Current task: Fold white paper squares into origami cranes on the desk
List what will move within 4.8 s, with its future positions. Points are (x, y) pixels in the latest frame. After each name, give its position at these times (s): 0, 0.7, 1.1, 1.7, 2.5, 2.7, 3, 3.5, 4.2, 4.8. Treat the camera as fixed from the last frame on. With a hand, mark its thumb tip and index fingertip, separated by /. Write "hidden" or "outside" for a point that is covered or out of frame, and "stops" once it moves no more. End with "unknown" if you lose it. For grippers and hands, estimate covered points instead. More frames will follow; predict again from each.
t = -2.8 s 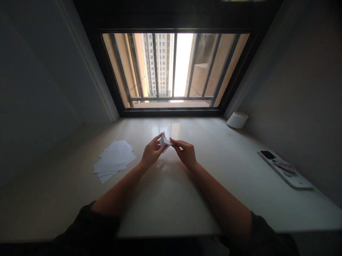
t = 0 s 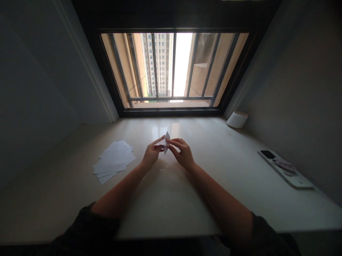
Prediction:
left hand: (164, 144)/(165, 136) (167, 147)/(168, 137) (168, 147)/(168, 140) (165, 145)/(167, 139) (165, 144)/(162, 134) (168, 145)/(170, 141) (168, 145)/(170, 143) (168, 146)/(170, 144) (166, 144)/(168, 142) (166, 146)/(166, 144)

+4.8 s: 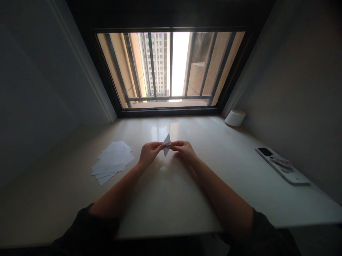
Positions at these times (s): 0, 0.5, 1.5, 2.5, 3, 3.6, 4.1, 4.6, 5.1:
left hand: (165, 146)/(165, 144) (168, 146)/(168, 146) (167, 146)/(167, 147) (166, 144)/(167, 144) (162, 141)/(164, 142) (151, 134)/(159, 136) (159, 139)/(163, 141) (163, 142)/(165, 143) (163, 143)/(164, 145)
right hand: (169, 147)/(169, 144) (171, 141)/(171, 139) (168, 145)/(167, 142) (166, 148)/(165, 151) (164, 149)/(164, 151) (164, 149)/(165, 152) (164, 149)/(164, 152) (170, 143)/(169, 145) (170, 142)/(168, 146)

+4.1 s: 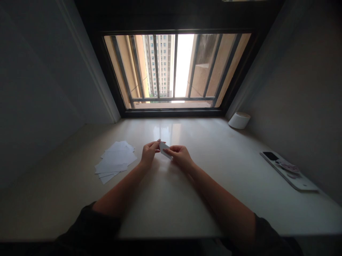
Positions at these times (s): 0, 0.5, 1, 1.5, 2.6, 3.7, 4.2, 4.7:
partly folded white paper crane: (165, 149) (172, 142) (169, 144) (168, 143) (169, 145) (170, 145) (171, 143) (172, 141)
left hand: (161, 140)/(165, 142) (165, 143)/(168, 144) (165, 144)/(166, 146) (165, 145)/(164, 142) (167, 148)/(167, 143) (169, 149)/(169, 144) (169, 148)/(168, 145) (166, 146)/(164, 138)
right hand: (166, 150)/(166, 153) (172, 144)/(171, 146) (172, 143)/(170, 147) (172, 145)/(169, 140) (170, 149)/(169, 142) (172, 145)/(169, 144) (173, 144)/(171, 145) (176, 142)/(175, 141)

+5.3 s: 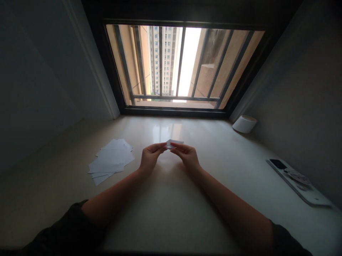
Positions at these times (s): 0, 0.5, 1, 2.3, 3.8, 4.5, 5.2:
right hand: (172, 151)/(172, 144) (174, 148)/(173, 145) (174, 148)/(174, 145) (176, 146)/(175, 144) (173, 149)/(174, 147) (174, 149)/(182, 148) (173, 151)/(181, 148)

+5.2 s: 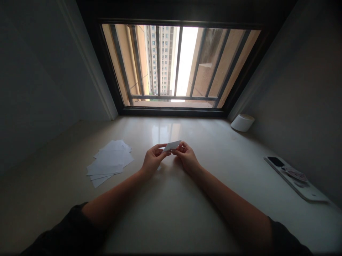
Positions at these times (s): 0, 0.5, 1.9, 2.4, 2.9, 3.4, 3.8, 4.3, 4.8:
right hand: (173, 151)/(180, 148) (177, 146)/(178, 143) (171, 151)/(170, 146) (172, 149)/(170, 147) (172, 150)/(171, 148) (172, 149)/(172, 148) (173, 149)/(172, 147) stops

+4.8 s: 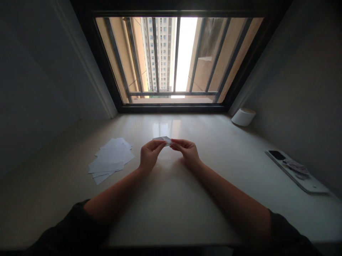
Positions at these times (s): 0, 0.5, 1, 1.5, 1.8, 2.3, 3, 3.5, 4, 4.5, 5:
left hand: (166, 144)/(165, 142) (165, 144)/(164, 142) (167, 146)/(161, 142) (167, 145)/(158, 146) (167, 145)/(159, 145) (166, 146)/(160, 146) (164, 144)/(157, 145) (164, 145)/(156, 139) (166, 145)/(162, 138) (163, 142)/(164, 142) (161, 141)/(156, 133)

